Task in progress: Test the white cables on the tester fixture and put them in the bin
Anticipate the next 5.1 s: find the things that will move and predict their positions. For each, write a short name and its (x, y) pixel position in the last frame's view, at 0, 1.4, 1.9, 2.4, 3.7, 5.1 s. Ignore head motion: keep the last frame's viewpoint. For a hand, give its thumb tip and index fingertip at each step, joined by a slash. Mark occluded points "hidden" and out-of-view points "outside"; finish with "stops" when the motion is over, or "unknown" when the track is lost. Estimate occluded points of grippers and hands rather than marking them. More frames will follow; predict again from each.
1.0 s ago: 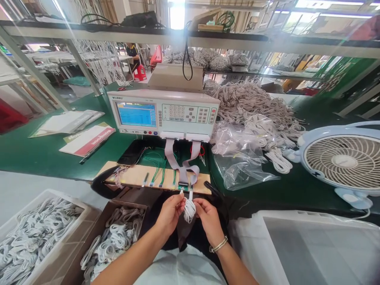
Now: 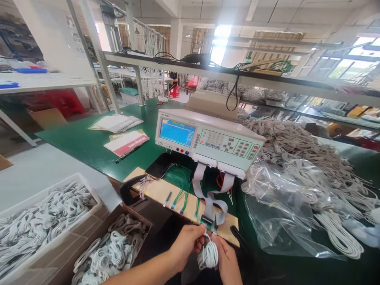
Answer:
coiled white cable: hidden hidden hidden outside (218, 275) (209, 255)
coiled white cable: hidden hidden hidden outside outside (222, 284)

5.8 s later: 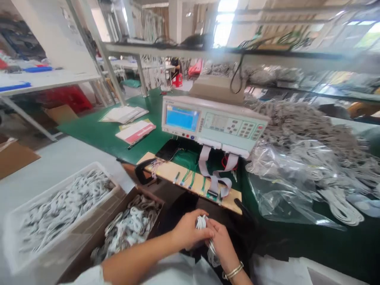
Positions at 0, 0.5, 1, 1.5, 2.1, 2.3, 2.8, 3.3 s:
coiled white cable: (213, 253) (198, 217) (209, 239) (217, 243) (219, 231) (217, 230) (216, 227) (217, 227)
right hand: (206, 219)/(202, 228) (182, 239)/(174, 236) (218, 233)/(217, 225) (223, 228)/(220, 221) (221, 212)/(216, 213) (222, 212)/(218, 214) (222, 213)/(218, 213) (223, 217)/(217, 216)

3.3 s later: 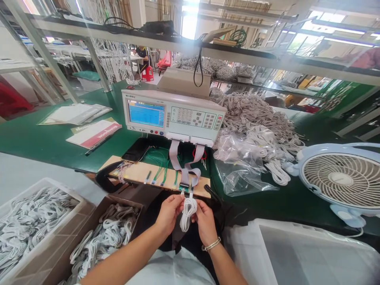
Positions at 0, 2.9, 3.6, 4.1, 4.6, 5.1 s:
coiled white cable: hidden (235, 232) (181, 213) (201, 232) (185, 227) (195, 224)
coiled white cable: hidden (252, 245) (198, 241) (196, 247) (194, 254) hidden
left hand: (183, 195)/(182, 199) (205, 235)/(212, 245) (179, 207)/(179, 207) unknown
right hand: (194, 202)/(189, 202) (243, 250)/(244, 240) (191, 226)/(192, 222) (193, 239)/(196, 228) (193, 236)/(192, 228) (193, 202)/(190, 202)

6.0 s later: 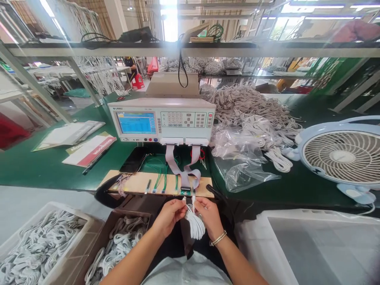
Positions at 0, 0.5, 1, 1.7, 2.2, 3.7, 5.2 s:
coiled white cable: (195, 222) (190, 217) (191, 215) (156, 244) hidden hidden hidden
coiled white cable: hidden (205, 233) (201, 222) (188, 218) (178, 215) (194, 223) (191, 215)
left hand: (186, 201)/(185, 205) (186, 199)/(187, 203) (184, 189)/(191, 197) (167, 221)/(170, 218) unknown
right hand: (195, 201)/(193, 203) (202, 205)/(198, 204) (193, 197)/(193, 202) unknown

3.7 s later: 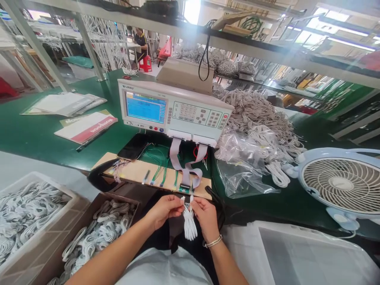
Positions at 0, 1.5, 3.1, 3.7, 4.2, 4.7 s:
coiled white cable: (189, 222) (187, 213) hidden hidden hidden hidden
coiled white cable: hidden hidden outside outside (290, 260) (184, 226)
coiled white cable: hidden hidden hidden hidden (325, 281) (198, 251)
left hand: (184, 201)/(181, 204) (183, 187)/(188, 196) unknown
right hand: (192, 201)/(189, 200) (190, 194)/(187, 198) outside outside (296, 281)/(297, 273) (195, 221)/(193, 224)

